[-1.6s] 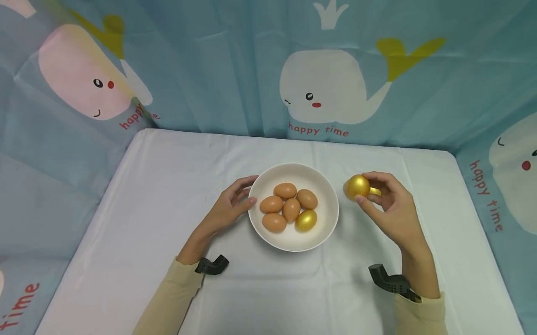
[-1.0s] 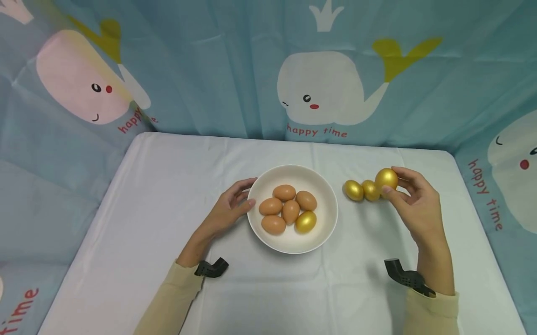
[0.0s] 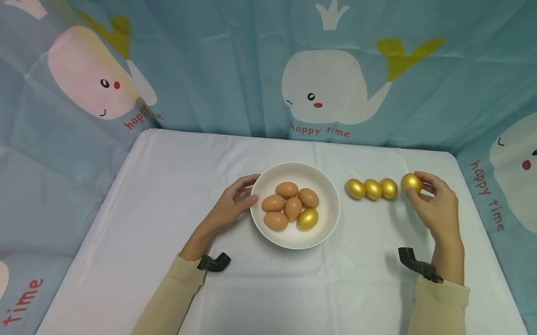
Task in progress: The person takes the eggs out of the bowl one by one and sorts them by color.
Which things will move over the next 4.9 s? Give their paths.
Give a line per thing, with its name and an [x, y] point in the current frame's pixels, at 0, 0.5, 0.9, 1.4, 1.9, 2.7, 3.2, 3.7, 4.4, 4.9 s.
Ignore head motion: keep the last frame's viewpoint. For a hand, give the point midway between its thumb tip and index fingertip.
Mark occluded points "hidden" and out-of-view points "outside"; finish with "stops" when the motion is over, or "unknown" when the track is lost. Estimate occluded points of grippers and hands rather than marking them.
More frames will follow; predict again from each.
right hand: [411, 181] [409, 184] [406, 185] [403, 187] [403, 188] [408, 180] [378, 178] [352, 183] [310, 198] [298, 215]

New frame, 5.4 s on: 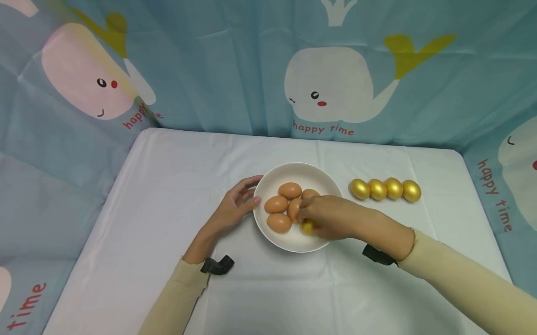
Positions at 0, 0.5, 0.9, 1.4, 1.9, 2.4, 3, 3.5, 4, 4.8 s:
golden egg: [310, 224] [309, 229] [306, 224] [309, 210] [344, 193] [380, 184] [413, 180] [428, 182] [434, 188] [432, 193]
right hand: [304, 227] [303, 235] [300, 229] [303, 215] [340, 197] [381, 185] [413, 175] [430, 177] [437, 183] [431, 188]

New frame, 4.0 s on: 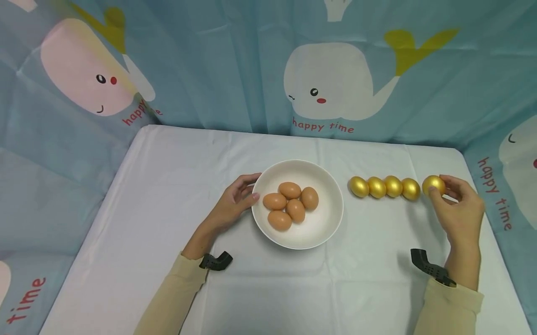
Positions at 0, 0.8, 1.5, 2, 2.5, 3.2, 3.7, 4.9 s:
right hand: [437, 181] [430, 186] [430, 186] [437, 182] [431, 173] [353, 184] [304, 182] [263, 202]

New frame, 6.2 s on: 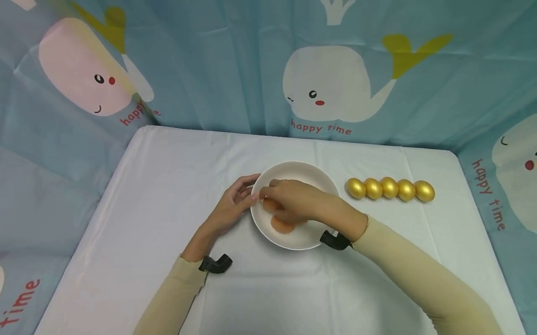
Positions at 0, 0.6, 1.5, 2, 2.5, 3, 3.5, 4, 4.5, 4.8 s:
brown egg: [272, 203] [300, 189] [358, 213] [364, 225] [364, 228] [363, 227] [349, 226] stops
right hand: [266, 208] [293, 194] [354, 214] [358, 225] [357, 229] [357, 226] [358, 223] [347, 214] [324, 204] [307, 196]

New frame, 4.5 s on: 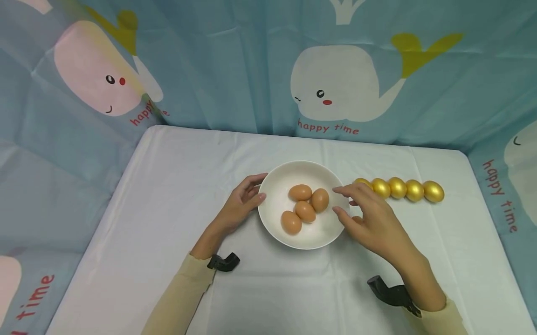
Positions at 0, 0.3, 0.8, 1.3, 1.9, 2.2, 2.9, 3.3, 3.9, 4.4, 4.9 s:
brown egg: [300, 193] [300, 193] [300, 193] [298, 193] [295, 192] [296, 188] [313, 184] [334, 182] [367, 199] [378, 217] [376, 225]
right hand: [331, 203] [314, 196] [294, 192] [290, 194] [289, 197] [289, 191] [302, 188] [327, 182] [361, 200] [373, 217] [368, 223]

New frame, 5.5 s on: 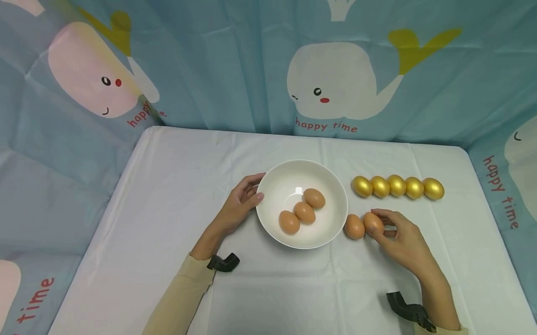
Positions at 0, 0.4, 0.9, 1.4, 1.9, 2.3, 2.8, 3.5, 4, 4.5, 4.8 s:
right hand: [365, 221] [368, 218] [372, 212] [368, 202] [346, 193] [326, 189] [304, 190] [302, 195] [304, 202] [297, 202] [298, 199]

